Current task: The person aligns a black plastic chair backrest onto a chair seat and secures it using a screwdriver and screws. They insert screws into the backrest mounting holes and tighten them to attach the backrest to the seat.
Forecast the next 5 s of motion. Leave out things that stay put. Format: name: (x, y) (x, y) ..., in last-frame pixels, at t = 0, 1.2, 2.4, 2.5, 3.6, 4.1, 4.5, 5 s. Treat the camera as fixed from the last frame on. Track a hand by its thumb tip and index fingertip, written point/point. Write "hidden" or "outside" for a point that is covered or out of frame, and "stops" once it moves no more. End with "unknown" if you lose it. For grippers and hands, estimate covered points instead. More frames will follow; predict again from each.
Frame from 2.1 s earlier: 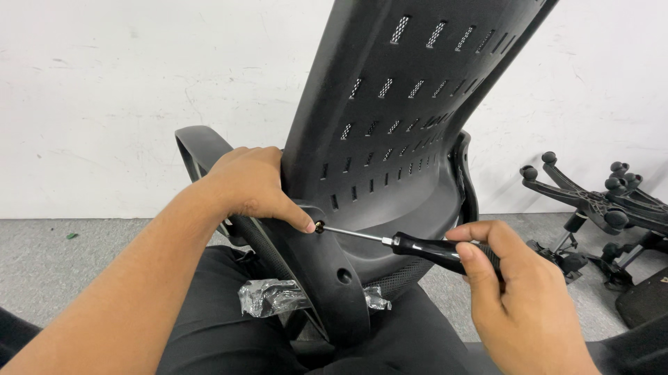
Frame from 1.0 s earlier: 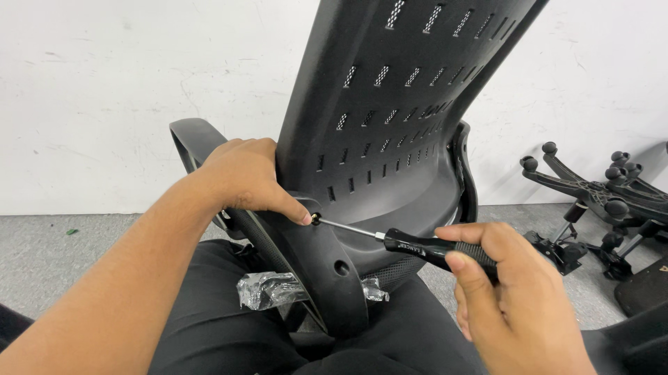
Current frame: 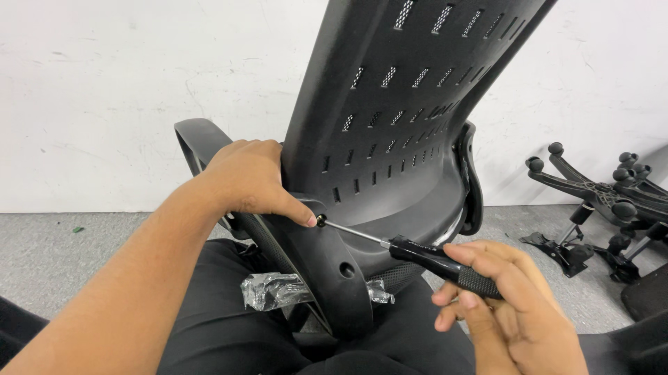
black-handled screwdriver: (415, 253) (408, 250) (416, 228) (414, 235) (409, 249) (409, 258) (397, 283) (393, 286)
right hand: (450, 281)/(445, 255) (472, 287)/(439, 262) (487, 251)/(463, 219) (485, 245)/(464, 226) (456, 277)/(451, 248) (458, 306)/(451, 263) (434, 278)/(396, 289) (403, 323)/(404, 274)

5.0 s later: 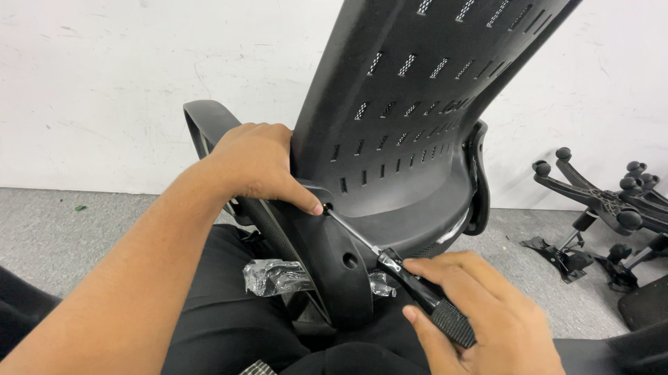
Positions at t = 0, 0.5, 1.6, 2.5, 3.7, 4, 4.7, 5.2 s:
black-handled screwdriver: (403, 275) (406, 272) (415, 278) (405, 274) (434, 241) (432, 239) (429, 230) (430, 230)
left hand: (311, 215)/(286, 168) (331, 224)/(296, 129) (304, 215)/(307, 153) (308, 219)/(305, 164) (320, 218)/(303, 152) (324, 211)/(300, 151) (324, 208)/(296, 150) (321, 215)/(307, 153)
right hand: (411, 312)/(415, 265) (437, 268)/(387, 276) (427, 303)/(429, 272) (422, 296)/(417, 291) (481, 274)/(472, 240) (486, 258)/(473, 236) (492, 249)/(476, 233) (483, 226)/(471, 229)

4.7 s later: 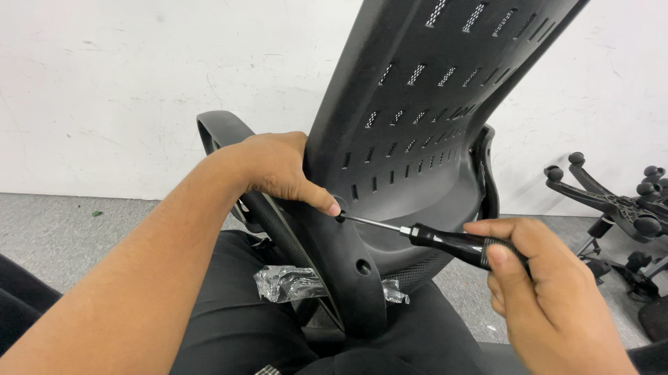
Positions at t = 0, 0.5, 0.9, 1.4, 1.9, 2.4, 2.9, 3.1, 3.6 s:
black-handled screwdriver: (436, 240) (438, 240) (437, 244) (431, 259) (432, 266) (428, 264) (431, 254) (431, 253) (434, 248)
left hand: (332, 220)/(302, 163) (329, 228)/(313, 165) (324, 222)/(309, 167) (322, 229)/(308, 176) (322, 227)/(310, 177) (318, 227)/(303, 177) (319, 227)/(298, 176) (319, 227)/(302, 178) (321, 225)/(296, 173)
right hand: (501, 259)/(484, 242) (491, 235)/(479, 238) (489, 269)/(482, 245) (476, 288)/(472, 259) (471, 299)/(463, 271) (470, 299)/(463, 269) (483, 272)/(469, 254) (488, 260)/(472, 253) (483, 288)/(477, 248)

